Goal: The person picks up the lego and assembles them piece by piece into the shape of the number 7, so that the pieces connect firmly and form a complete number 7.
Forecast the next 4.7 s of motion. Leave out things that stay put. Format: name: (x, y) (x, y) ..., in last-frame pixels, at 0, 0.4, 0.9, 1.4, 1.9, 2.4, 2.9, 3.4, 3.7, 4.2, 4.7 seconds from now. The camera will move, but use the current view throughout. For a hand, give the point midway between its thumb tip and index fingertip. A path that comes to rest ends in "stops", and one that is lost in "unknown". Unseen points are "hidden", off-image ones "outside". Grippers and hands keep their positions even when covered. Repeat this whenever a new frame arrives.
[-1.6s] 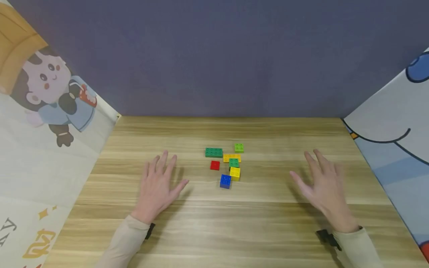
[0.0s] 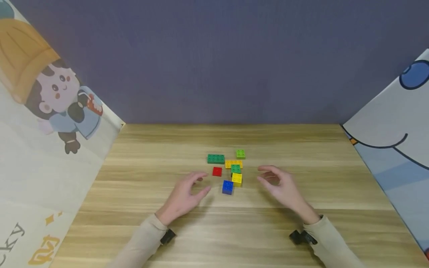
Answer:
blue square brick: (228, 188) (228, 188) (228, 188) (228, 188) (228, 187) (228, 187) (226, 186) (223, 184) (223, 182) (223, 180) (224, 177)
left hand: (211, 183) (218, 183) (225, 183) (228, 184) (228, 186) (229, 188) (228, 187) (224, 184) (224, 183) (223, 180) (225, 177)
right hand: (261, 175) (253, 177) (246, 178) (243, 179) (241, 181) (242, 181) (242, 182) (242, 183) stops

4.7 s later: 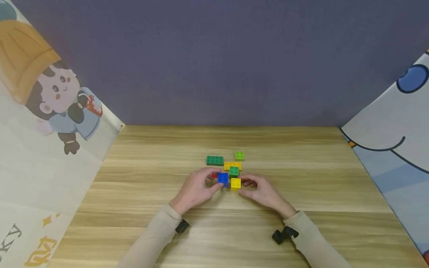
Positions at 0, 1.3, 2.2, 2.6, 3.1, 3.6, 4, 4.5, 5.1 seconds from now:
blue square brick: (223, 179) (228, 178) (234, 179) (235, 179) stops
left hand: (224, 179) (230, 177) (235, 179) (236, 180) stops

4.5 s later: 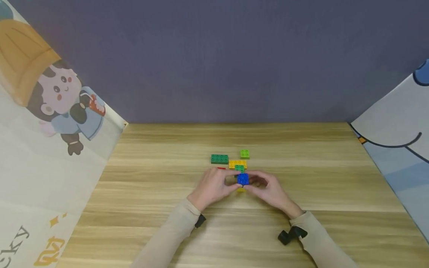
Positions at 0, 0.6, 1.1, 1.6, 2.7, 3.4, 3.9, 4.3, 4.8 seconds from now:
left hand: (244, 181) (243, 181) (243, 183) (235, 173) (241, 171) (238, 170) stops

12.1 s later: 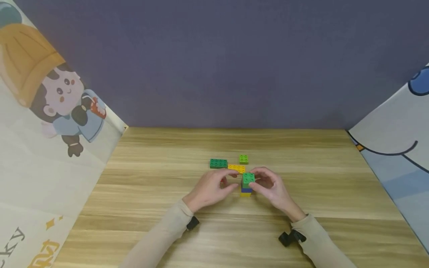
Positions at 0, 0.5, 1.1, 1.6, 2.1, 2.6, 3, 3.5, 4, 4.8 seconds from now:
left hand: (241, 181) (232, 173) (234, 171) (238, 172) (240, 172) (240, 170) (240, 170) (242, 170) (239, 171) (238, 169)

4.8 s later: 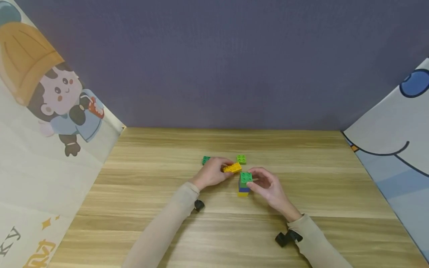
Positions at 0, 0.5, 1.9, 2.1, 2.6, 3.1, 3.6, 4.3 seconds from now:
long yellow brick: (232, 168) (231, 167) (233, 168) (234, 167) (238, 167) (241, 169) (241, 176) (242, 176)
left hand: (236, 169) (235, 168) (235, 170) (236, 170) (239, 170) (242, 173) (244, 181) (244, 182)

